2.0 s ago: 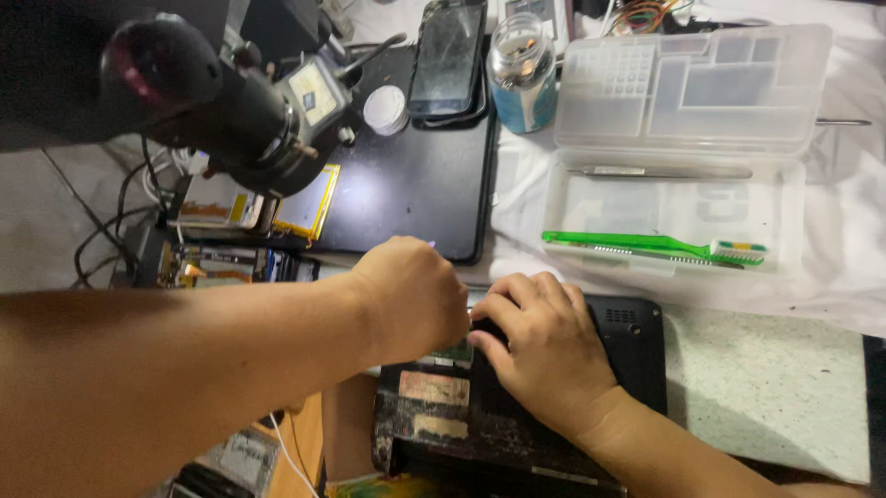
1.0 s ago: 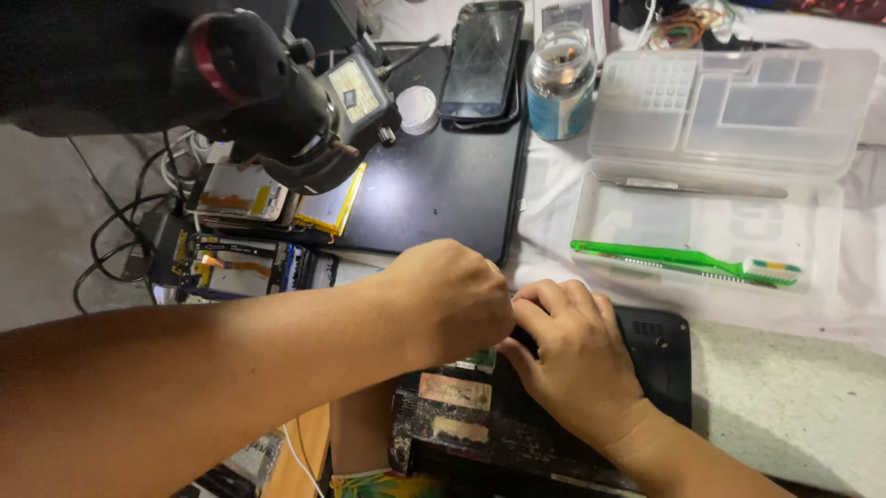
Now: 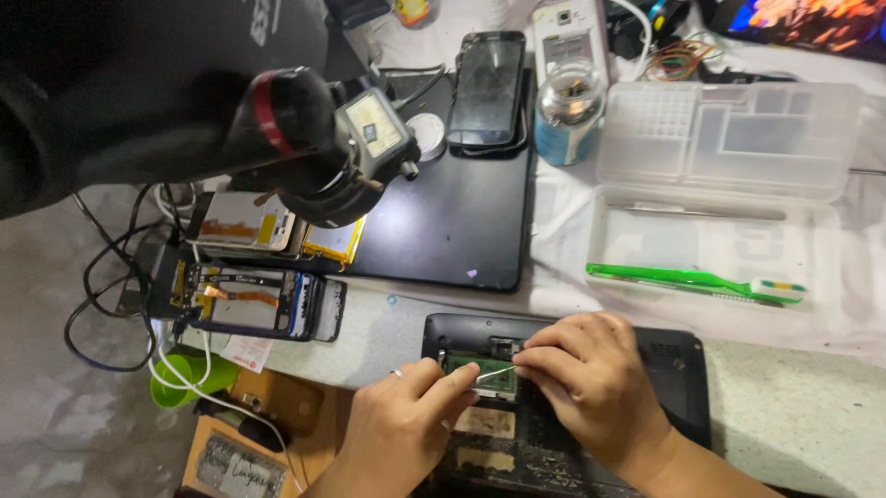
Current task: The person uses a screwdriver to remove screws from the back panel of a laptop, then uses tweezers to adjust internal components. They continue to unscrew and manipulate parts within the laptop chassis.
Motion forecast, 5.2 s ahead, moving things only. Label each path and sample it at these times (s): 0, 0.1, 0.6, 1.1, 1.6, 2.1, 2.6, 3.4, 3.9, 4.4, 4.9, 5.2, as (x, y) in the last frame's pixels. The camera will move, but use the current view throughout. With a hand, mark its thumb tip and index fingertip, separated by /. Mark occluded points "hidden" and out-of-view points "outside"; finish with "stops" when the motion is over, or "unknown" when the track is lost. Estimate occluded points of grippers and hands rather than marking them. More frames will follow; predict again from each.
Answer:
small silver screwdriver with red cap: (487, 375) (481, 378) (427, 355) (438, 332) (518, 335) (544, 338) (551, 336) hidden hidden hidden hidden hidden
left hand: (466, 402)/(471, 372) (461, 402)/(463, 374) (397, 363)/(391, 346) (419, 353)/(408, 339) (516, 342)/(509, 331) (539, 350)/(539, 337) (543, 352)/(543, 335) (535, 386)/(523, 348) (537, 373)/(521, 366) (559, 366)/(543, 361) (555, 355)/(547, 347) (576, 354)/(597, 324)
right hand: (522, 373)/(524, 356) (527, 374)/(526, 359) (532, 375)/(534, 363) (522, 428)/(532, 369) (525, 426)/(534, 362) (523, 431)/(535, 365) (524, 433)/(536, 369) (524, 435)/(541, 393) (528, 433)/(532, 388) (520, 434)/(546, 412) (556, 404)/(560, 364) (584, 344)/(587, 323)

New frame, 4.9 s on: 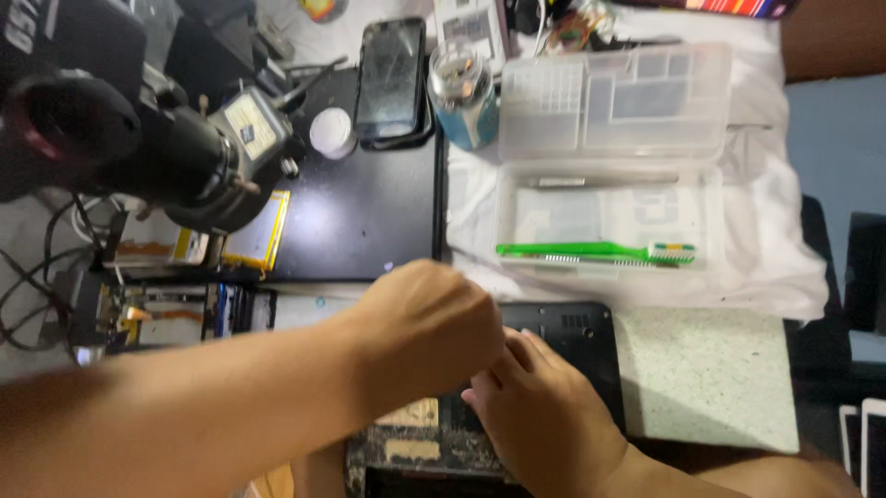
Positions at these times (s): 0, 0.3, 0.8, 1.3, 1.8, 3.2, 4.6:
slim metal tweezers: (748, 126) (748, 126) (748, 126) (748, 126) (766, 138) (596, 199) (596, 199)
left hand: (461, 351)/(454, 344) (467, 350)/(483, 318) (450, 337)/(473, 302) (443, 329)/(455, 295) (450, 326)/(442, 309) (455, 335)/(420, 316) (454, 335)/(427, 314)
right hand: (472, 399)/(474, 358) (495, 335)/(495, 315) (480, 327)/(485, 306) (790, 128)/(783, 117) (793, 148)/(787, 150) (539, 288)/(524, 268) (480, 330)/(477, 316)

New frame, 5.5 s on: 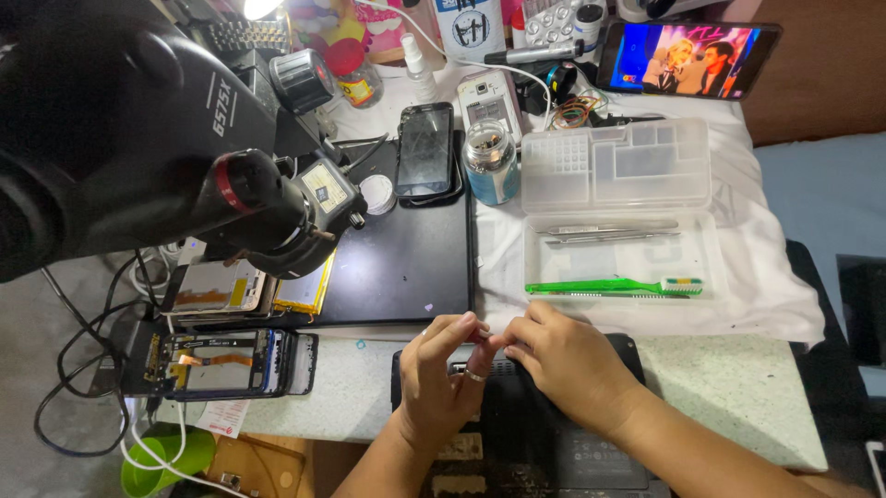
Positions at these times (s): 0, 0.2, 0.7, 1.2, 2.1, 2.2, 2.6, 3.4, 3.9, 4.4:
small silver screwdriver with red cap: (480, 335) (477, 333) (473, 331) (463, 330) (398, 353) (400, 353) (401, 355) (409, 353) (409, 357) (390, 339)
upside-down black laptop with open memory bay: (523, 432) (523, 432) (523, 432) (523, 432) (523, 432) (523, 432) (523, 432) (523, 432) (523, 432) (486, 425)
left hand: (497, 339)/(469, 317) (498, 339)/(466, 316) (485, 336)/(462, 311) (484, 333)/(451, 308) (388, 358)/(345, 333) (392, 354)/(350, 329) (394, 355)/(354, 329) (398, 353)/(357, 328) (397, 356)/(359, 330) (382, 338)/(342, 306)
right hand: (508, 353)/(511, 345) (509, 354)/(510, 341) (516, 358)/(503, 338) (515, 350)/(505, 334) (509, 342)/(516, 336) (509, 343)/(517, 335) (510, 350)/(518, 341) (409, 268)/(417, 266) (590, 431)/(590, 378) (541, 418)/(549, 377)

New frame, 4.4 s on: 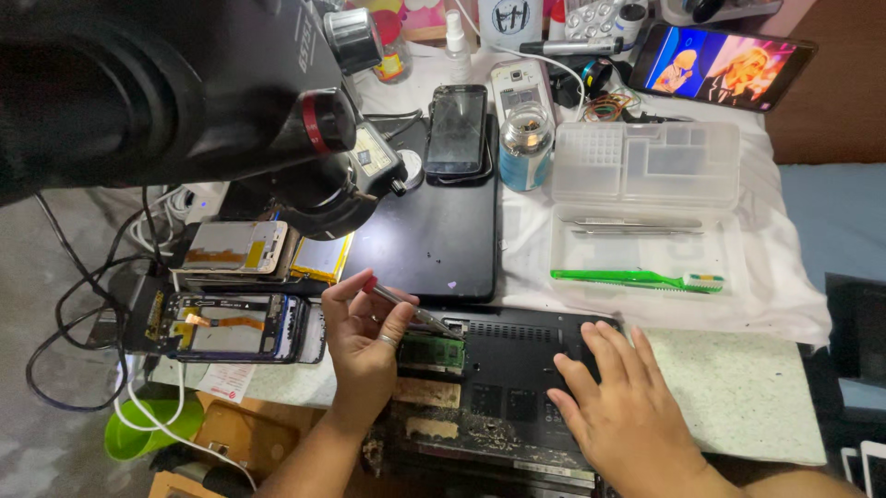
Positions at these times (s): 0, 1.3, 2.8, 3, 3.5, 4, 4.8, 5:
small silver screwdriver with red cap: (414, 311) (556, 300) hidden hidden hidden hidden hidden hidden
left hand: (406, 309)/(370, 275) (552, 305)/(558, 274) (545, 349)/(529, 342) (538, 345)/(526, 341) (560, 343)/(541, 339) (592, 330)/(585, 317) (606, 330)/(610, 309) (604, 335)/(602, 311)
right hand: (554, 395)/(565, 357) (557, 352)/(569, 310) (579, 365)/(576, 321) (580, 358)/(576, 320) (577, 356)/(574, 324) (573, 343)/(574, 326) (582, 338)/(577, 314) (591, 332)/(592, 317)

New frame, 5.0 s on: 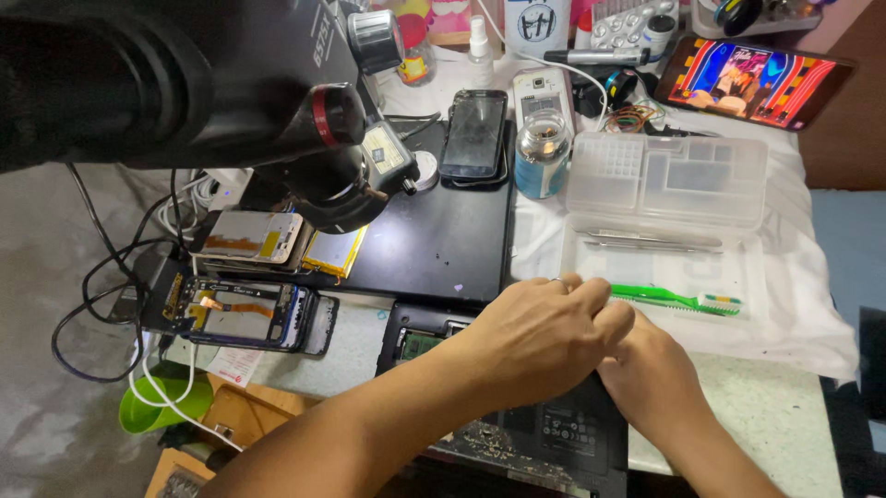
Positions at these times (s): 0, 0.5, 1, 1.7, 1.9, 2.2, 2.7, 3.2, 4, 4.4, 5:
small silver screwdriver with red cap: hidden hidden hidden hidden hidden hidden hidden hidden (552, 310) (552, 313) (458, 331)
left hand: (605, 348)/(605, 323) (585, 331)/(590, 312) (583, 327)/(590, 311) (586, 339)/(602, 315) (588, 338)/(596, 316) (585, 334)/(586, 305) (576, 323)/(582, 292) (576, 319)/(573, 296) (553, 301)/(546, 299) (550, 300)/(544, 300) (463, 335)/(455, 325)
right hand: (594, 345)/(597, 330) (580, 344)/(586, 322) (578, 336)/(587, 330) (609, 358)/(627, 284) (585, 360)/(597, 300) (584, 350)/(588, 313) (583, 340)/(585, 299) (572, 342)/(578, 304) (572, 324)/(563, 300) (569, 327)/(562, 301) (560, 329)/(547, 298)

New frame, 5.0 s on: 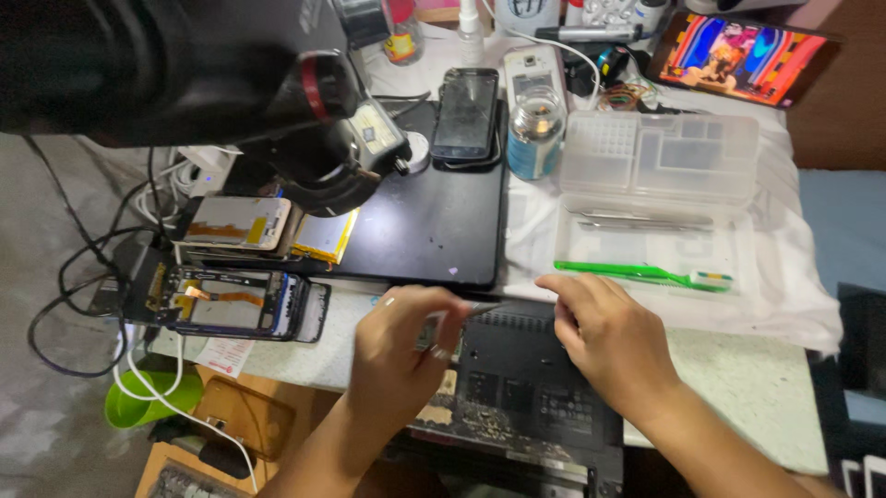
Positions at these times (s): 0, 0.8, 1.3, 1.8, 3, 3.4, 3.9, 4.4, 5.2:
small silver screwdriver with red cap: (454, 313) (384, 348) hidden hidden hidden hidden hidden hidden hidden
left hand: (460, 317)/(451, 307) (375, 354)/(361, 343) (569, 325)/(562, 318) (618, 317)/(617, 305) (629, 345)/(616, 340) (637, 349)/(618, 339) (652, 333)/(651, 328) (678, 344)/(671, 333) (657, 332)/(654, 318)
right hand: (556, 310)/(543, 280) (542, 257)/(544, 238) (587, 376)/(617, 318) (596, 376)/(628, 326) (598, 378)/(617, 359) (599, 379)/(620, 360) (594, 375)/(638, 373) (599, 369)/(616, 350) (598, 379)/(653, 388)

